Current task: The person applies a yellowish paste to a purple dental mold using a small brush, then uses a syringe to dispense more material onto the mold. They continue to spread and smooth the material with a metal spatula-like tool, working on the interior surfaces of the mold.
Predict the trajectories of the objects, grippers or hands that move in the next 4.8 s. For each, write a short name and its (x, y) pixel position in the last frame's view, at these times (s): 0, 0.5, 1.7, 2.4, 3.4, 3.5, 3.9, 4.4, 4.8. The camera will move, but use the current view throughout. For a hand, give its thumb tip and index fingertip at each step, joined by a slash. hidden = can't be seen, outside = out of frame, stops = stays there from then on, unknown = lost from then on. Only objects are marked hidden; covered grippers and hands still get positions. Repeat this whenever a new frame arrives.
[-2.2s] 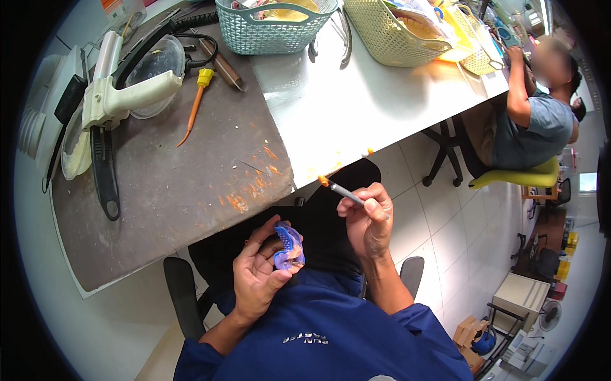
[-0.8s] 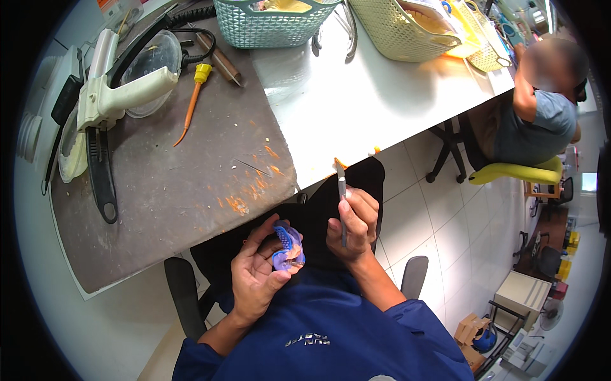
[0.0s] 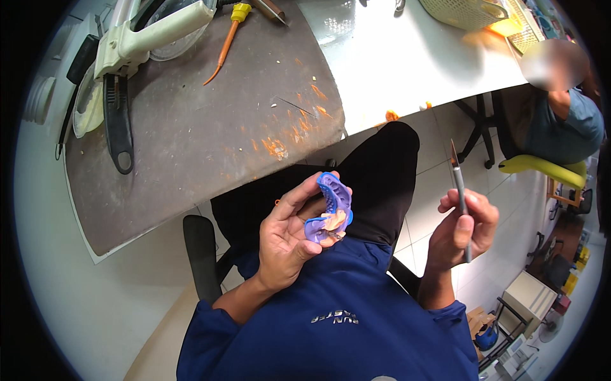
blue dental impression tray with purple mold: (331, 210) (330, 212) (327, 200) (336, 182) (331, 192) stops
silver metal craft knife: (462, 200) (468, 182) (429, 163) (468, 171) (446, 267) (440, 266) (434, 264) (431, 264) (425, 269)
left hand: (319, 251)/(316, 172) (286, 216)/(333, 177) (319, 223)/(320, 177) (346, 226)/(330, 174) (356, 237)/(333, 189) stops
right hand: (465, 221)/(470, 196) (474, 199)/(477, 180) (435, 167)/(435, 163) (491, 198)/(468, 165) (431, 282)/(474, 278) (425, 278)/(466, 274) (423, 275)/(460, 272) (417, 272)/(452, 267) (413, 279)/(444, 281)

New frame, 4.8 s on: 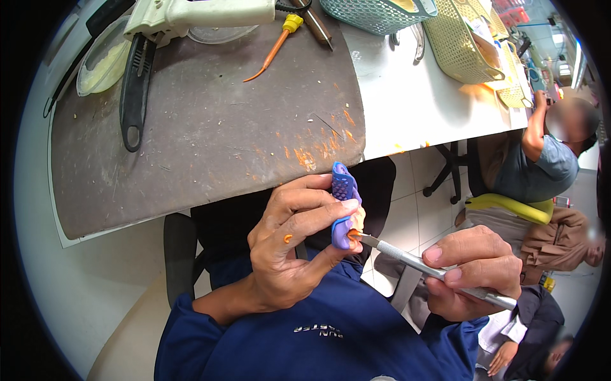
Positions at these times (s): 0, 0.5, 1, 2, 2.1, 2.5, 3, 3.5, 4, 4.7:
silver metal craft knife: (431, 270) (427, 282) stops
right hand: (416, 281)/(451, 274) (399, 284)/(420, 269) (410, 279)/(439, 266) (401, 289)/(431, 267) (404, 289)/(433, 270) (402, 288)/(434, 268) (399, 285)/(429, 267) (401, 291)/(429, 270) (401, 293)/(434, 271) (402, 294)/(434, 271)

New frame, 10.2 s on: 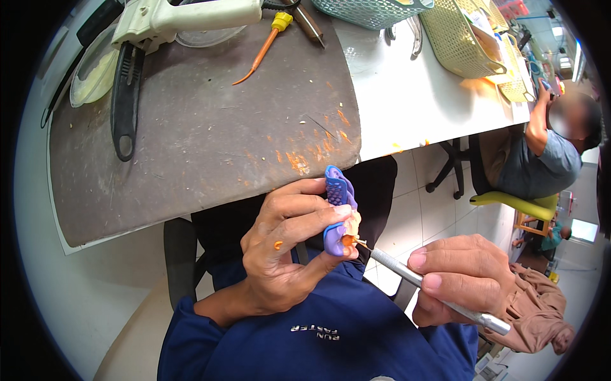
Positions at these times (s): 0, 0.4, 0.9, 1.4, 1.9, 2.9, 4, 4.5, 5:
blue dental impression tray with purple mold: hidden hidden (340, 211) (345, 210) hidden hidden (333, 217) (341, 224) (336, 225)
silver metal craft knife: (427, 285) (430, 289) (430, 291) (434, 289) (427, 286) (433, 288) (418, 207) (434, 194) (423, 192)
right hand: (402, 296)/(428, 277) (400, 299)/(429, 278) (403, 306)/(429, 288) (403, 304)/(432, 283) (401, 305)/(432, 280) (403, 305)/(434, 286) (406, 210)/(425, 205) (442, 189)/(437, 185) (434, 191)/(425, 185)

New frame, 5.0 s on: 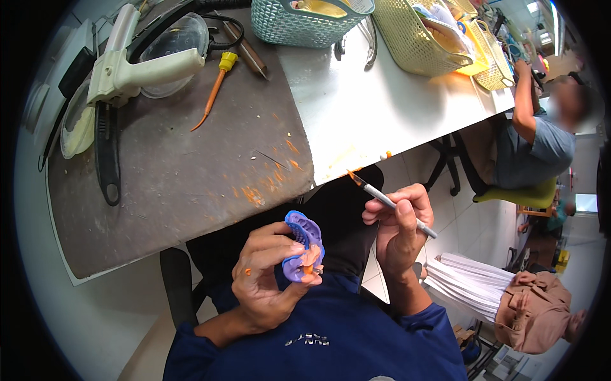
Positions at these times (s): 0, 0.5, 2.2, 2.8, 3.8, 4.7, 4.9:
blue dental impression tray with purple mold: (304, 248) (296, 249) (296, 231) (294, 237) stops
silver metal craft knife: (392, 205) (350, 208) (372, 281) (370, 305) (363, 301) (369, 294) (365, 294)
left hand: (324, 279)/(301, 247) (315, 278)/(293, 250) (307, 267)/(288, 218) (316, 274)/(289, 239) stops
right hand: (404, 202)/(395, 197) (340, 213)/(353, 209) (370, 296)/(379, 280) (366, 315)/(373, 306) (360, 309)/(360, 301) (360, 305)/(372, 293) (358, 304)/(371, 294)

